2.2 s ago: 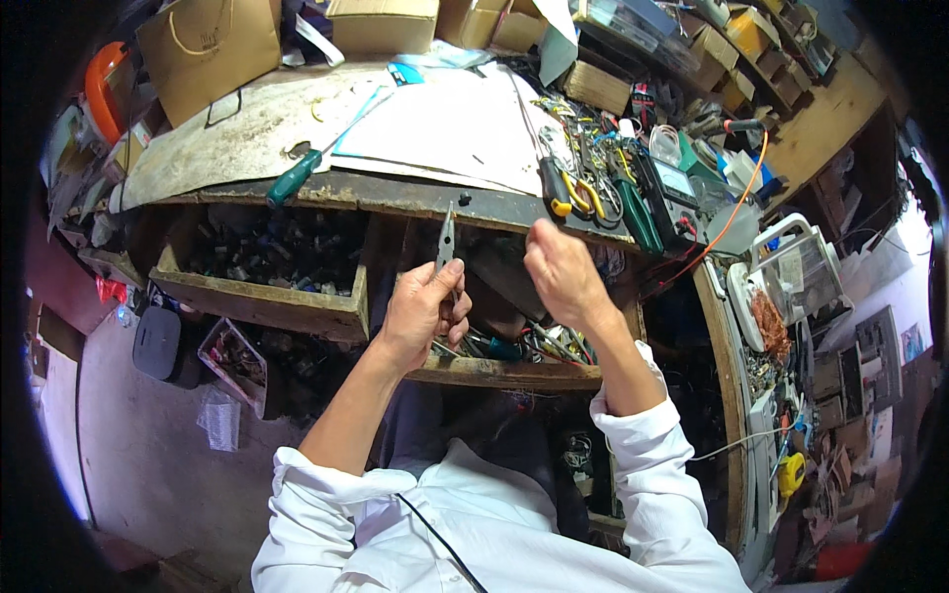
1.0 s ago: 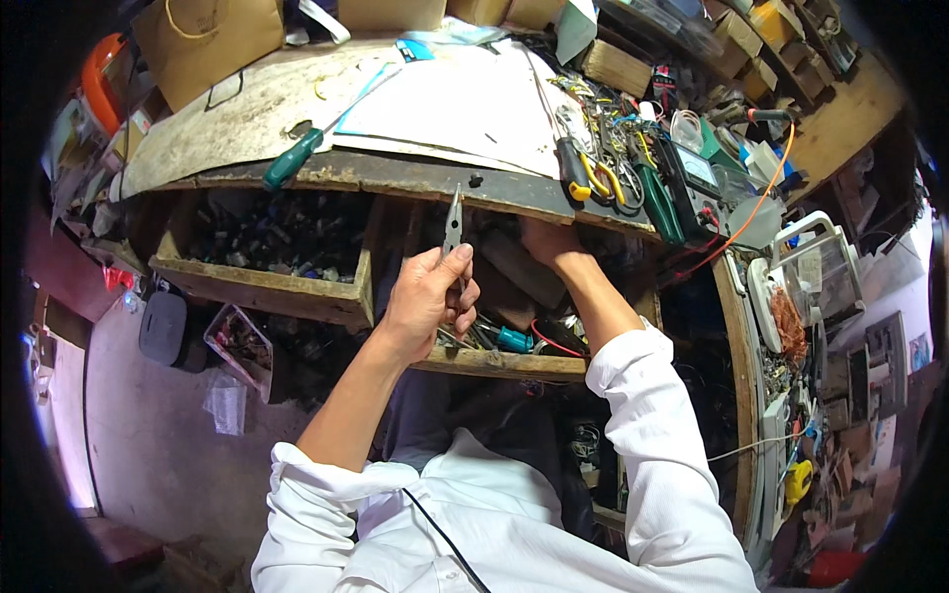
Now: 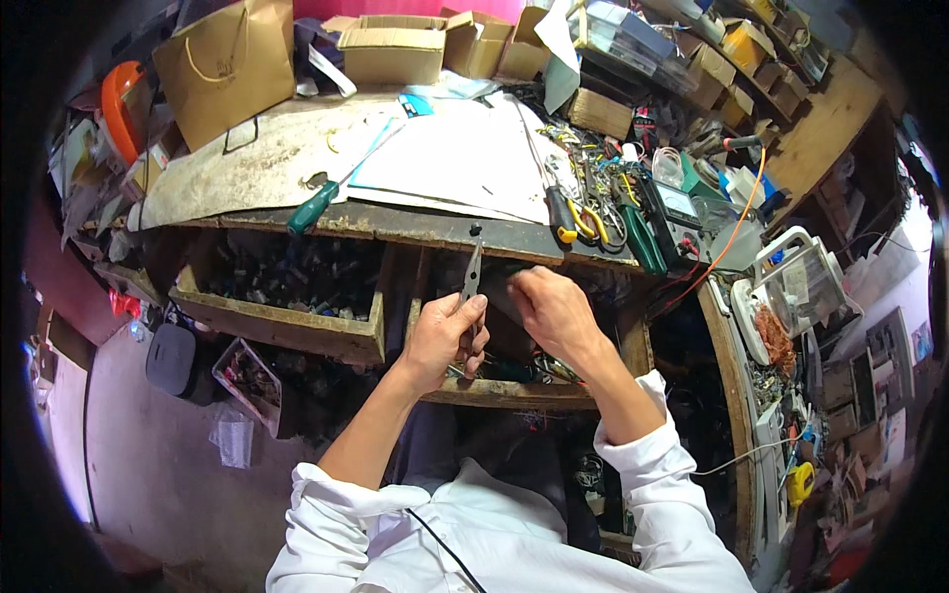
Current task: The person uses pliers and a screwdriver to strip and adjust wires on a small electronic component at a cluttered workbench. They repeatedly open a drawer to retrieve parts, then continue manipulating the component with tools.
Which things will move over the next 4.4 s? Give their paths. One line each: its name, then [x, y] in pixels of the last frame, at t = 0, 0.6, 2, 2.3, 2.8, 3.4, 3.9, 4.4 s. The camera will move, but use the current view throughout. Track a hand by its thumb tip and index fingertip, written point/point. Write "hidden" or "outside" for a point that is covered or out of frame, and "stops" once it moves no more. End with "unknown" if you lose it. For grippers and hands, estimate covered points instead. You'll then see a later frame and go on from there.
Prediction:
needle-nose pliers: [472, 282] [487, 294] [450, 281] [466, 290] [447, 284] [443, 275] [450, 277] [455, 278]
left hand: [482, 296]/[479, 323] [496, 311]/[489, 334] [470, 310]/[474, 314] [487, 321]/[486, 323] [476, 318]/[474, 318] [465, 299]/[468, 305] [470, 302]/[474, 311] [472, 302]/[477, 312]
right hand: [522, 293]/[520, 282] [501, 267]/[507, 273] [487, 311]/[489, 317] [500, 317]/[501, 323] [491, 310]/[490, 315] [530, 201]/[540, 193] [499, 301]/[489, 305] [502, 305]/[490, 306]

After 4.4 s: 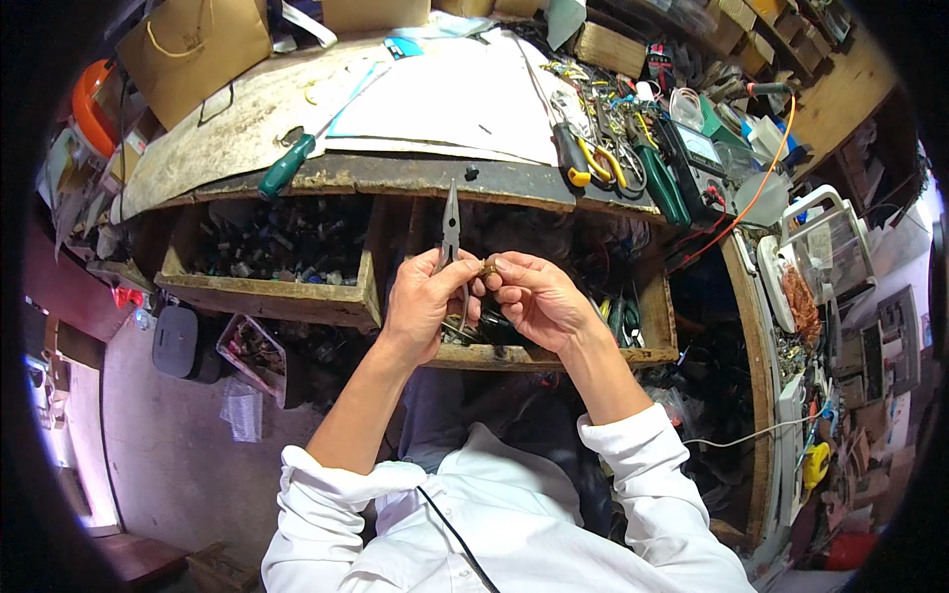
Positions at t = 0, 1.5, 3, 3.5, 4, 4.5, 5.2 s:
needle-nose pliers: [451, 231] [453, 234] [464, 243] [466, 241] [483, 244] [435, 239] [417, 233]
left hand: [471, 258]/[477, 268] [476, 266]/[478, 270] [487, 268]/[487, 276] [489, 269]/[490, 276] [492, 268]/[500, 282] [457, 251]/[476, 240] [444, 241]/[461, 230]
right hand: [505, 260]/[492, 261] [493, 296]/[498, 274] [756, 261]/[761, 258] [786, 262]/[781, 257] [626, 279]/[627, 266] [471, 292]/[481, 266] [441, 298]/[463, 266]

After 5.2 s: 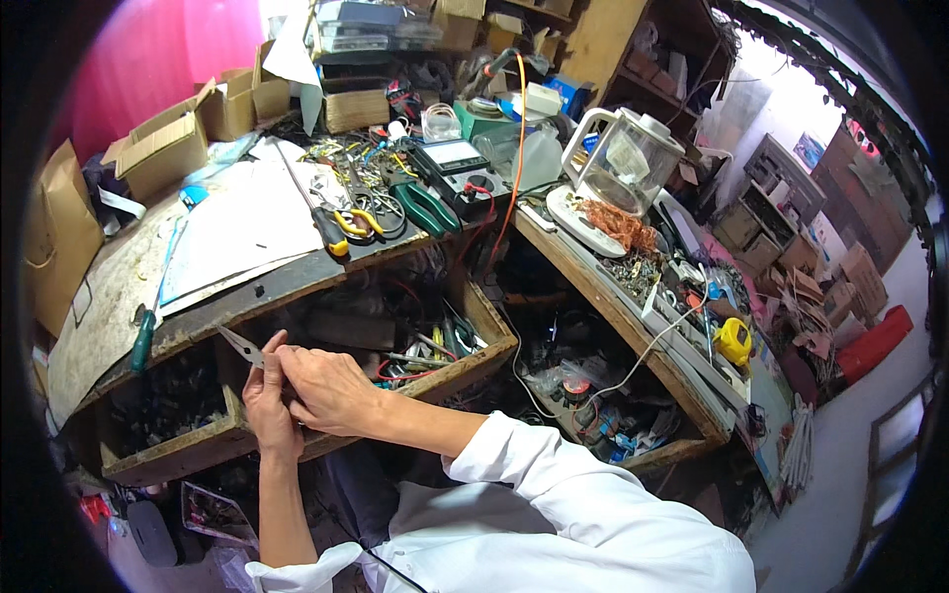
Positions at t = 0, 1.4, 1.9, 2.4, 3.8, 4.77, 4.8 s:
needle-nose pliers: [252, 354] [294, 231] stops
small black electronic component: [259, 291] hidden hidden hidden hidden [245, 485] [245, 485]
left hand: [269, 352]/[283, 336] [294, 354]/[315, 362] [292, 355]/[313, 363] [292, 351]/[314, 361] [285, 362]/[293, 364] [224, 497]/[225, 496] [222, 497]/[223, 498]
right hand: [291, 398]/[292, 365] [262, 293]/[276, 282] [303, 244]/[293, 227] [387, 160]/[384, 152] [270, 341]/[281, 340] [258, 479]/[259, 474] [259, 479]/[260, 474]

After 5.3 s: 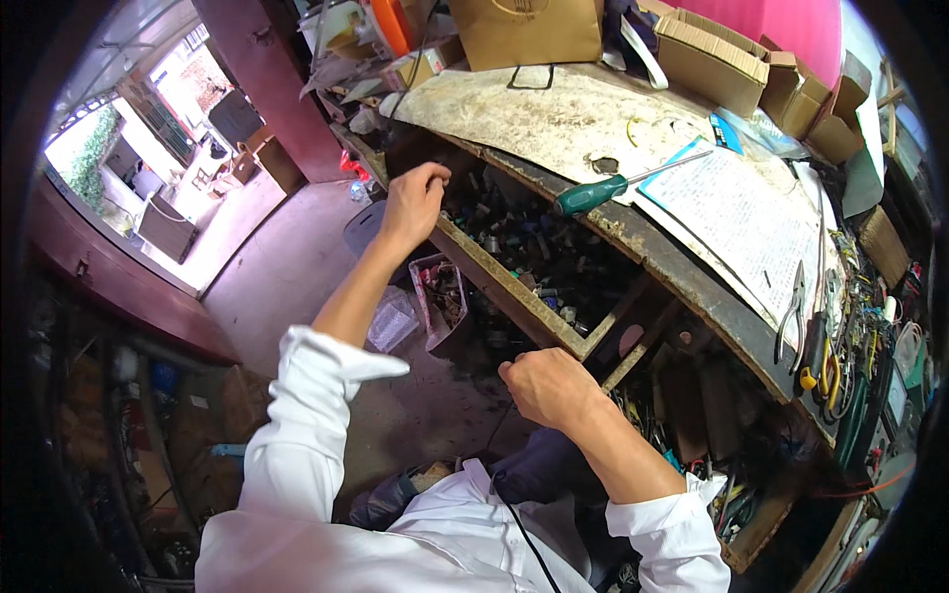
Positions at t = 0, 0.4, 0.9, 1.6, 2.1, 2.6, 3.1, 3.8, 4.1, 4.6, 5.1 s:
left hand: [439, 178]/[443, 174] [456, 193]/[449, 188] [471, 195]/[474, 181] [441, 220]/[439, 198] [440, 194]/[434, 187] [427, 190]/[426, 178] [421, 197]/[422, 192] [423, 203]/[419, 198] [423, 208]/[419, 201] [431, 215]/[425, 193] [432, 205]/[426, 195]
right hand: [516, 382]/[522, 381] [516, 380]/[519, 380] [520, 384]/[518, 379] [513, 385]/[513, 382] [511, 385]/[512, 385] [509, 382]/[510, 382] [504, 383]/[509, 387] [500, 394]/[497, 394] [501, 395]/[498, 398] [511, 394]/[507, 396] unknown

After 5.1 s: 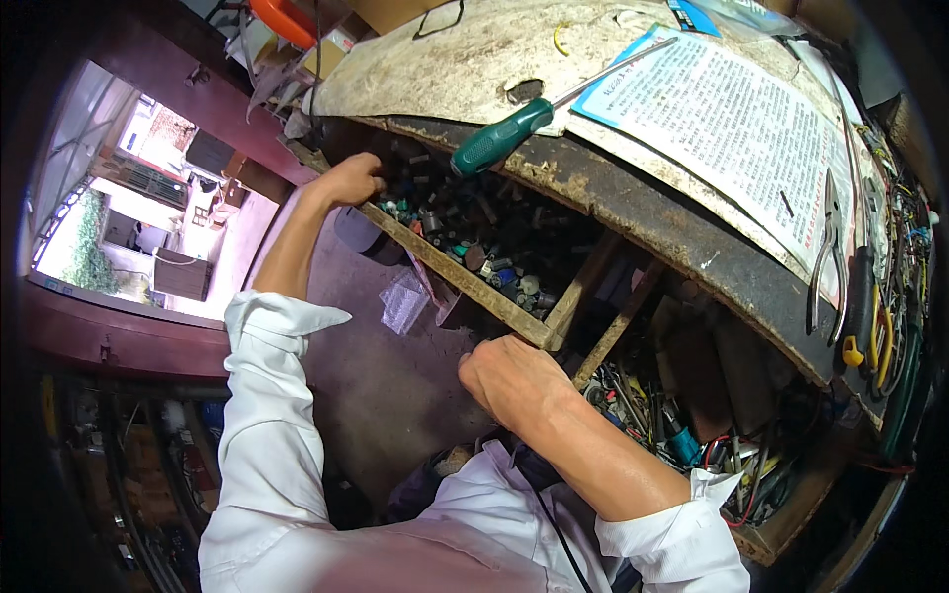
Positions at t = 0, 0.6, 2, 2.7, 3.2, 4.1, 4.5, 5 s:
left hand: [382, 185]/[376, 176] [383, 177]/[373, 172] [400, 193]/[385, 183] [397, 198]/[386, 180] [410, 210]/[399, 189] [404, 213]/[389, 196] [413, 216]/[402, 197] [399, 207]/[383, 189]

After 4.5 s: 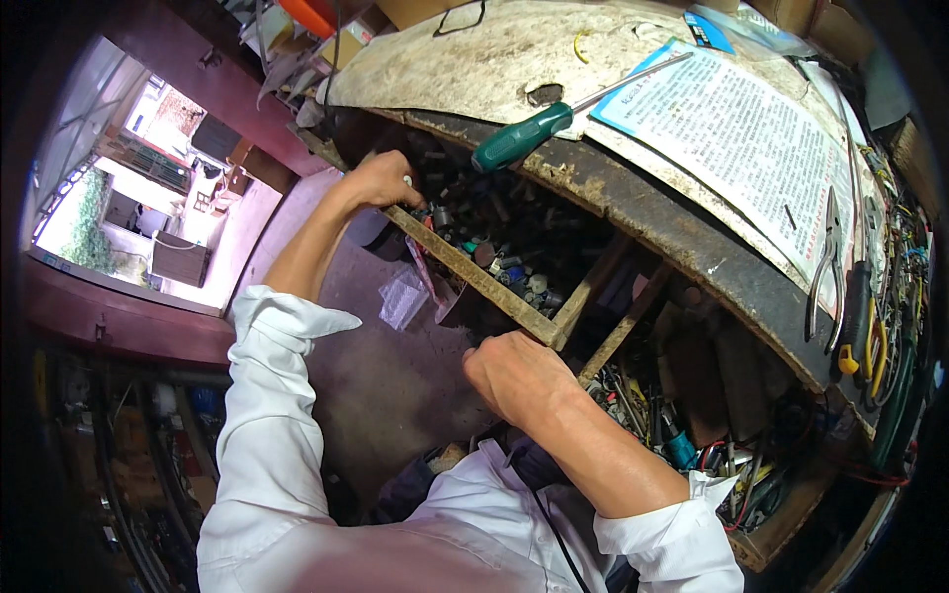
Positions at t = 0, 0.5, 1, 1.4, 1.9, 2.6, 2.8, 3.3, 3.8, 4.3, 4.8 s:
left hand: [423, 210]/[412, 191] [409, 201]/[393, 182] [421, 203]/[403, 189] [421, 212]/[411, 194] [423, 207]/[402, 190] [401, 182]/[399, 171] [391, 177]/[391, 164] [415, 186]/[404, 172] [377, 175]/[392, 155] [413, 178]/[404, 175] [422, 188]/[416, 174]

